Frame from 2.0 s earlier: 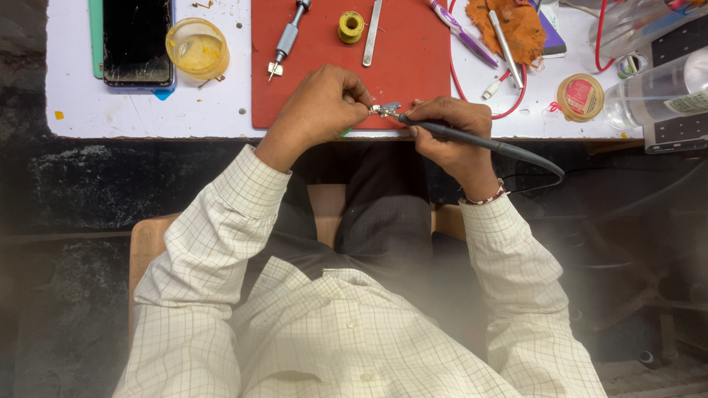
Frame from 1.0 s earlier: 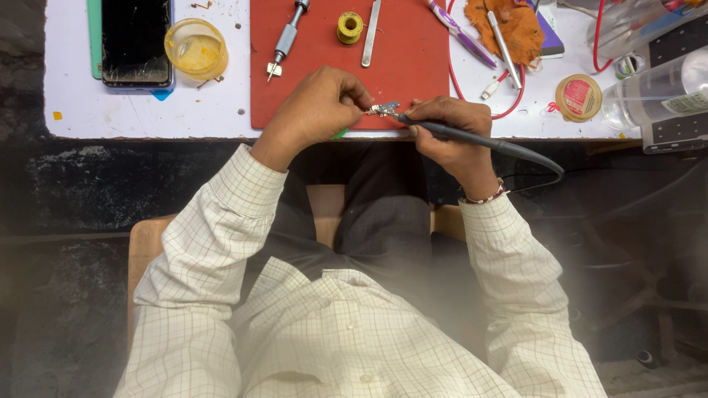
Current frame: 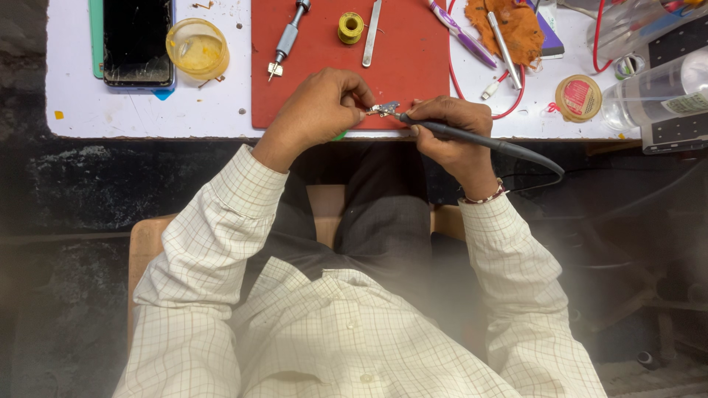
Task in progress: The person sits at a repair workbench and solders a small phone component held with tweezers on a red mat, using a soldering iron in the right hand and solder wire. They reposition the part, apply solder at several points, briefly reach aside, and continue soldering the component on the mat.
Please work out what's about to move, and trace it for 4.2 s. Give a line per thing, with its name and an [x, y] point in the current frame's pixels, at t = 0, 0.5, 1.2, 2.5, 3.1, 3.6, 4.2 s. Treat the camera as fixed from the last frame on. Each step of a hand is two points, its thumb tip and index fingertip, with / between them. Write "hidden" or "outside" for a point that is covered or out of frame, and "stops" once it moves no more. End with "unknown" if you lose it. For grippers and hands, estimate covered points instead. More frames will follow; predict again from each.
black soldering iron: [457, 134] [457, 134] [457, 133] [470, 126] [462, 133] stops
green solder wick spool: [338, 135] [339, 135] [339, 134] [307, 105] [290, 92] stops
metal tweezers: [372, 31] [372, 31] [372, 31] [372, 31] [372, 31] [372, 22] [397, 18]
left hand: [358, 115]/[366, 106] [355, 113]/[366, 105] [353, 112]/[367, 105] [332, 89]/[330, 78] [363, 105]/[360, 104] [371, 38]/[356, 23] [373, 34]/[377, 25]

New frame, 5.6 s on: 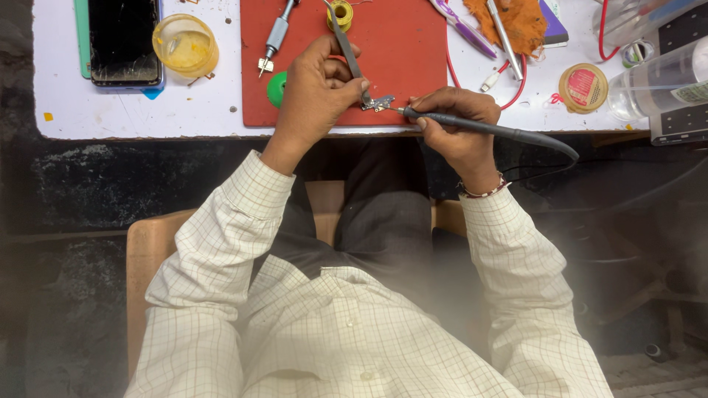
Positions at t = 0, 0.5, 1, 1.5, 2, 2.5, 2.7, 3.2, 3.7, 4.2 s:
black soldering iron: [467, 124] [460, 133] [455, 137] stops

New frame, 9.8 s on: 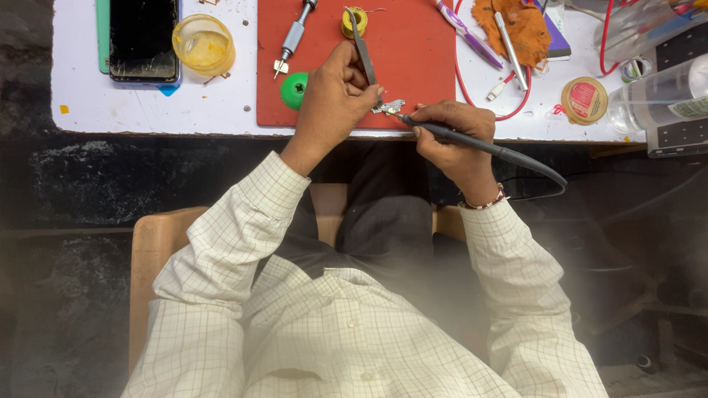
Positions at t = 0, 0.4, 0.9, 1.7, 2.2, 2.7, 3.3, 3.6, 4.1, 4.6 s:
black soldering iron: [459, 138] [458, 140] [456, 142] [460, 137] [457, 139] [461, 136] [438, 141] [437, 140] [435, 139] [430, 135]
metal tweezers: [364, 54] [364, 56] [364, 55] [362, 54] [364, 54] [362, 62] [361, 69] [361, 67] [351, 61] [254, 4]
left hand: [381, 86]/[370, 70] [382, 86]/[372, 69] [382, 86]/[372, 68] [381, 84]/[371, 66] [383, 86]/[370, 68] [381, 88]/[367, 74] [379, 94]/[367, 81] [378, 92]/[364, 80] [375, 82]/[363, 65] [271, 5]/[251, 5]
right hand: [418, 126]/[417, 115] [419, 128]/[418, 114] [418, 129]/[417, 115] [420, 125]/[418, 113] [418, 128]/[417, 114] [431, 113]/[426, 96] [404, 121]/[412, 106] [404, 120]/[411, 104] [401, 116]/[409, 99] [396, 111]/[405, 94]

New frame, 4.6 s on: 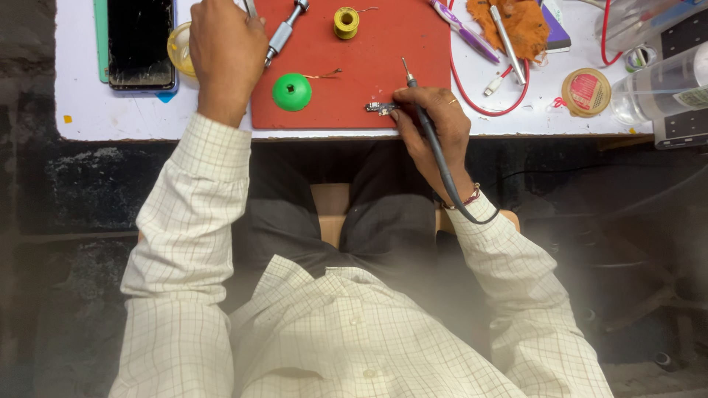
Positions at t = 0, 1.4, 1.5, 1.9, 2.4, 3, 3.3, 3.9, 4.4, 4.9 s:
black soldering iron: [430, 133] [462, 124] [462, 123] [462, 123] [461, 123] [483, 124] [470, 144] [453, 146] stops
green solder wick spool: [291, 92] [295, 96] [290, 96] [292, 100] [292, 103] [331, 98] [346, 105] [351, 104] [350, 103] [343, 104]
metal tweezers: [251, 9] [265, 20] stops
grey precision screwdriver: [281, 36] [290, 44] stops
left hand: [269, 8]/[249, 9] [318, 103]/[296, 77] [311, 111]/[291, 77] [307, 114]/[289, 84] [301, 119]/[284, 80] [355, 95]/[346, 96] [360, 106]/[350, 110] [362, 107]/[347, 118] [363, 107]/[348, 115] [355, 104]/[357, 102]
right hand: [396, 110]/[404, 92] [435, 96]/[432, 81] [435, 96]/[432, 81] [436, 95]/[431, 81] [434, 96]/[430, 81] [454, 95]/[448, 80] [427, 129]/[423, 114] [413, 130]/[411, 117] [411, 132]/[407, 118] [407, 131]/[403, 116]

